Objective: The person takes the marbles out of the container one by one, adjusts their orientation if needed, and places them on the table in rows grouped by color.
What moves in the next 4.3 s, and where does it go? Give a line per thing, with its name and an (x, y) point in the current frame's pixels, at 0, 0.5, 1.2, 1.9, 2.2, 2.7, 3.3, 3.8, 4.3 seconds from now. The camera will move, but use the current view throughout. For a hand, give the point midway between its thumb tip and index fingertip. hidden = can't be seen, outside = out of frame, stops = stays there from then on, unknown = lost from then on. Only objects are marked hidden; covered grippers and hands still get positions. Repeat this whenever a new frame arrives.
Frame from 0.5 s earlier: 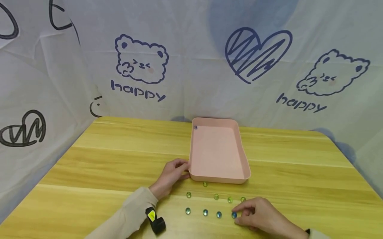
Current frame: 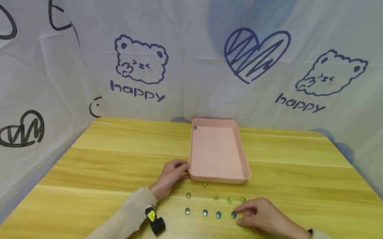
right hand: (231, 213) (231, 211) (230, 214) (230, 214) (230, 214) (230, 213) (230, 213) (237, 206) (237, 162)

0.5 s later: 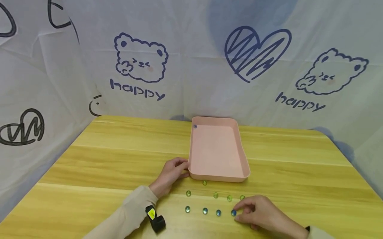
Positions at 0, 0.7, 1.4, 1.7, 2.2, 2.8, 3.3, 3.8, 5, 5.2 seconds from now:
right hand: (230, 210) (229, 212) (230, 212) (230, 213) (229, 212) (230, 212) (236, 205) (236, 161) (202, 121) (199, 122)

